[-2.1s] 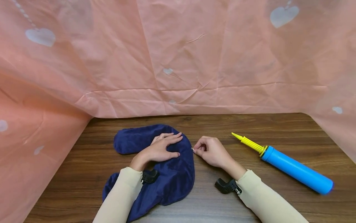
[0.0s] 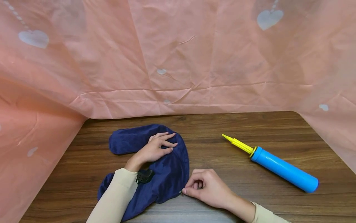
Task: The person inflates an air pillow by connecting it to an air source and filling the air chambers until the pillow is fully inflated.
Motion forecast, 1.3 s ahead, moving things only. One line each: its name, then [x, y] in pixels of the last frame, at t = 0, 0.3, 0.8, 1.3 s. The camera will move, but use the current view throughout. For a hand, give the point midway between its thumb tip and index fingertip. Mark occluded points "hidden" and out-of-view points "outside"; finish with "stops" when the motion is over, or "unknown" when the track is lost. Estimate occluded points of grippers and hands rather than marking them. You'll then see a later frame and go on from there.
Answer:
left hand: [178, 146] [174, 144] [165, 139] [156, 138]
right hand: [186, 192] [193, 179] [193, 177] [186, 160]

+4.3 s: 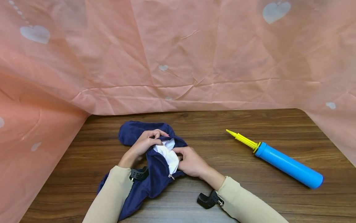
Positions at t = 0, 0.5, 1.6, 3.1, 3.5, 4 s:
navy blue U-shaped air pillow: [160, 164] [159, 163] [162, 165] [165, 168] [165, 169] [167, 171]
left hand: [161, 144] [161, 143] [170, 147] [181, 154] [181, 152] [186, 154]
right hand: [172, 161] [174, 158] [182, 151] [186, 149] stops

